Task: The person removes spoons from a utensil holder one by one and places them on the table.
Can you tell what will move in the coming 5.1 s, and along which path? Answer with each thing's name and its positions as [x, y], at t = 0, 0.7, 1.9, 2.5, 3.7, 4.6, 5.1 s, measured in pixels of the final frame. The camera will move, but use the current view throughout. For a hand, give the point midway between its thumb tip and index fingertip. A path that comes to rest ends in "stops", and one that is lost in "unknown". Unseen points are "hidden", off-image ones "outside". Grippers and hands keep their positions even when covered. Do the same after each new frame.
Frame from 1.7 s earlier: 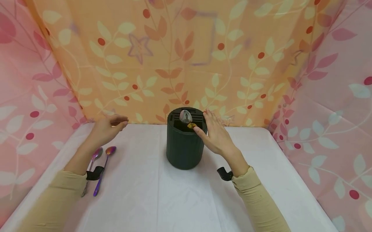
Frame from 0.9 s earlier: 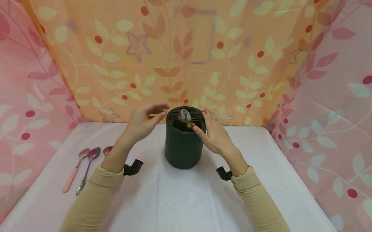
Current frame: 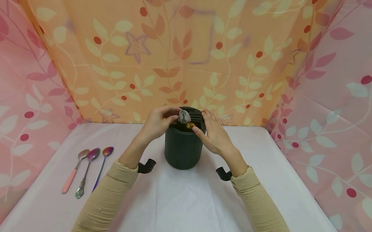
dark purple spoon: hidden [179, 108] [146, 99] [121, 100] [112, 161] [115, 166] [114, 167]
left hand: [179, 115] [174, 107] [126, 87] [95, 87] [112, 135] [115, 142] [114, 144]

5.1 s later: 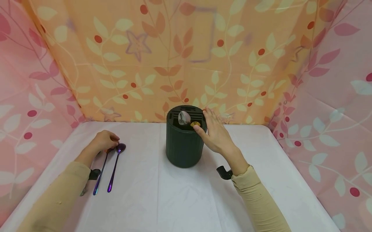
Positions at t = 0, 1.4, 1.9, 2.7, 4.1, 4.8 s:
silver spoon with dark patterned handle: [184, 119] [184, 119] [184, 119] [185, 120] [157, 109] [128, 110]
left hand: [116, 143] [142, 111] [169, 114] [181, 117] [136, 99] [102, 99]

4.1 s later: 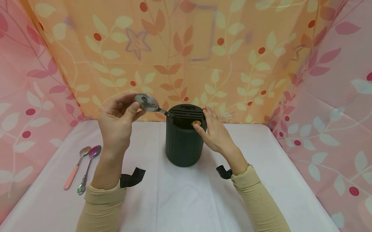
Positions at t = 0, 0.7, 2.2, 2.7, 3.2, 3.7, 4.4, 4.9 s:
silver spoon with dark patterned handle: [157, 108] [128, 109] [129, 158] [129, 161] [129, 163] [129, 164] [131, 146] [131, 146]
left hand: [136, 98] [101, 97] [130, 129] [129, 136] [130, 139] [130, 140] [132, 135] [139, 122]

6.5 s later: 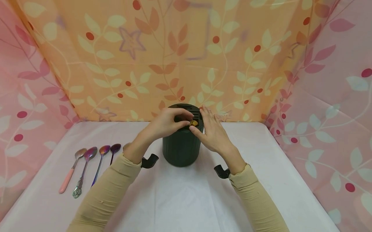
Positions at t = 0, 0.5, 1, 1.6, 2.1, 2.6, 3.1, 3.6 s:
gold spoon: [194, 123] [194, 123] [193, 123] [191, 121] [189, 118] [185, 113] [179, 106] [165, 98]
left hand: [190, 121] [191, 124] [190, 123] [188, 119] [186, 114] [182, 106] [172, 94] [151, 81]

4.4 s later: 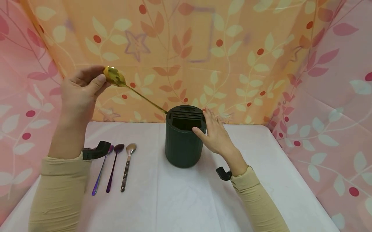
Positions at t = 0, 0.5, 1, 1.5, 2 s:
gold spoon: [134, 90] [127, 116] [140, 147] [145, 160] [145, 165]
left hand: [104, 70] [106, 96] [133, 122] [142, 134] [144, 141]

